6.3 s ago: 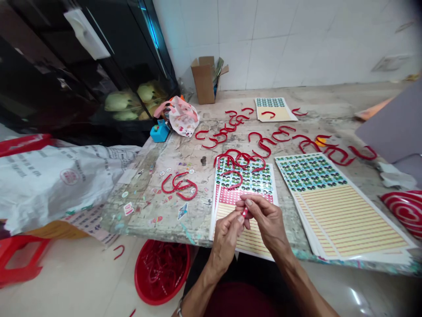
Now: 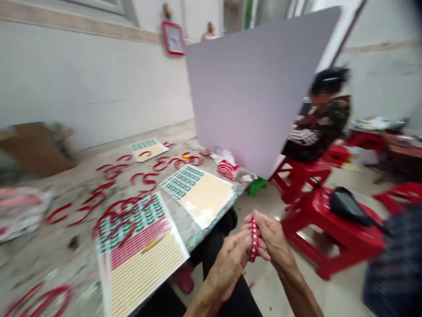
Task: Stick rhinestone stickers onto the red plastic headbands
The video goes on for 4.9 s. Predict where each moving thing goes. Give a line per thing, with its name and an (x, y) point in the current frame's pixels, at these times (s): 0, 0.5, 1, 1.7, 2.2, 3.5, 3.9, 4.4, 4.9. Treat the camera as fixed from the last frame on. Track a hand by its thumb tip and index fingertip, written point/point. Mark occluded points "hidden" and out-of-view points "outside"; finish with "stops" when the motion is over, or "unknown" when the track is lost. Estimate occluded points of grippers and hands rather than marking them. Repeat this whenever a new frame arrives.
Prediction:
red plastic headband: (255, 240) (103, 274) (54, 313) outside stops
red plastic headband: (125, 230) (125, 230) (120, 231) (119, 235) (101, 255) (103, 254) stops
left hand: (256, 239)/(272, 244) (84, 303)/(98, 293) unknown
right hand: (257, 213)/(247, 222) (103, 253)/(112, 251) (125, 241)/(117, 242) (117, 237)/(110, 242) (145, 251)/(144, 253) (112, 261)/(114, 264) (111, 263)/(114, 265) (109, 269)/(111, 270) (112, 263)/(115, 264)

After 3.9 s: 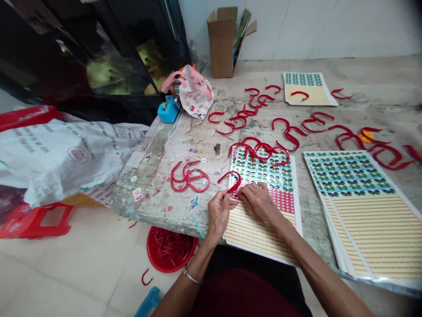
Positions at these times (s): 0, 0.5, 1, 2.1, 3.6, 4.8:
red plastic headband: (235, 177) (235, 176) (235, 177) (237, 177) (227, 163) (233, 177)
yellow-handled craft knife: hidden hidden hidden (328, 193) (293, 214) (267, 238)
red dotted sticker strip: hidden hidden hidden hidden (254, 196) (288, 196)
left hand: (231, 193)/(233, 195) (231, 194)/(234, 195) (232, 193)/(234, 195) (233, 195)/(235, 194) (223, 197)/(228, 197) (231, 207)/(237, 204)
right hand: (241, 194)/(240, 196) (238, 197)/(237, 198) (241, 195)/(240, 196) (337, 183)/(336, 184) (271, 213)/(280, 206) (268, 203)/(266, 203)

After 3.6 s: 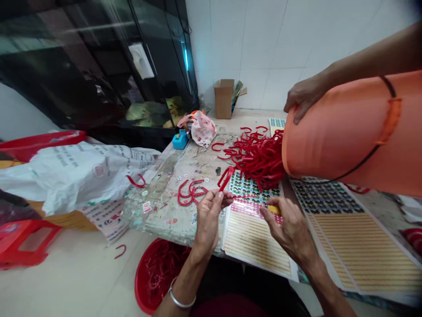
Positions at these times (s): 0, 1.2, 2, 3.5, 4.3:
red plastic headband: (228, 175) (232, 187) (241, 196) (243, 201) (247, 203)
yellow-handled craft knife: (272, 210) (259, 236) stops
red dotted sticker strip: (247, 201) (267, 195) (243, 197) (258, 197) (259, 197)
left hand: (225, 195)/(229, 196) (231, 204)/(235, 204) (240, 210)/(247, 217) (243, 209)/(250, 220) (246, 212)/(252, 217)
right hand: (259, 212)/(266, 208) (255, 200)/(254, 202) (246, 202)/(245, 207) (252, 205)/(246, 205) (258, 198)/(254, 198)

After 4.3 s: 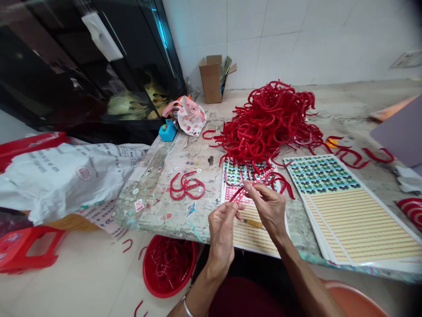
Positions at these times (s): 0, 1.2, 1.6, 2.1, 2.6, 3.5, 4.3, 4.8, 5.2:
red plastic headband: (237, 194) (246, 199) (244, 201) (244, 200) (251, 202) (254, 207) (254, 208) (255, 213) (252, 222)
red dotted sticker strip: (249, 186) (256, 189) (254, 191) (254, 194) (255, 192) (256, 201) (256, 206) (257, 211) (252, 223)
left hand: (236, 203)/(243, 208) (250, 208)/(254, 214) (248, 212)/(252, 219) (249, 214)/(250, 222) (251, 219)/(257, 226) (254, 226)/(262, 228) (252, 225)/(258, 228) (252, 229)/(260, 228) (251, 234)/(260, 235)
right hand: (249, 188)/(245, 187) (253, 197)/(249, 193) (251, 197)/(248, 197) (249, 203)/(246, 200) (249, 211)/(251, 182) (249, 213)/(245, 194) (250, 217)/(248, 190) (252, 216)/(249, 190) (254, 210)/(247, 196)

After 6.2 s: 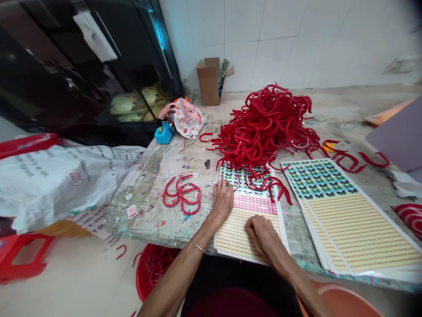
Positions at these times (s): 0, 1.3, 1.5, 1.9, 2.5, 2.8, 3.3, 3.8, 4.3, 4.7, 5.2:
red plastic headband: (228, 186) (249, 206) (247, 203) (219, 188) (219, 189) (220, 187) (220, 187) (220, 187) (227, 188) (240, 182) (238, 183)
yellow-handled craft knife: (249, 228) hidden hidden hidden hidden hidden hidden (240, 192) (250, 196) (267, 204) (277, 217)
red dotted sticker strip: hidden hidden hidden hidden hidden hidden hidden (234, 200) (238, 200) (243, 201) (247, 203)
left hand: (233, 193)/(236, 191) (249, 217)/(250, 226) (243, 215)/(243, 222) (218, 202)/(220, 204) (219, 203)/(221, 204) (220, 202)/(223, 204) (221, 203)/(223, 205) (221, 202)/(223, 205) (226, 203)/(228, 205) (239, 200)/(241, 201) (235, 201)/(237, 202)
right hand: (251, 227)/(250, 231) (260, 212)/(252, 205) (256, 214)/(249, 201) (245, 205)/(239, 202) (229, 201)/(230, 203) (229, 201)/(230, 203) (229, 202)/(229, 204) (242, 193)/(245, 194) (307, 187)/(309, 189) (248, 201)/(256, 197) (255, 205)/(246, 207)

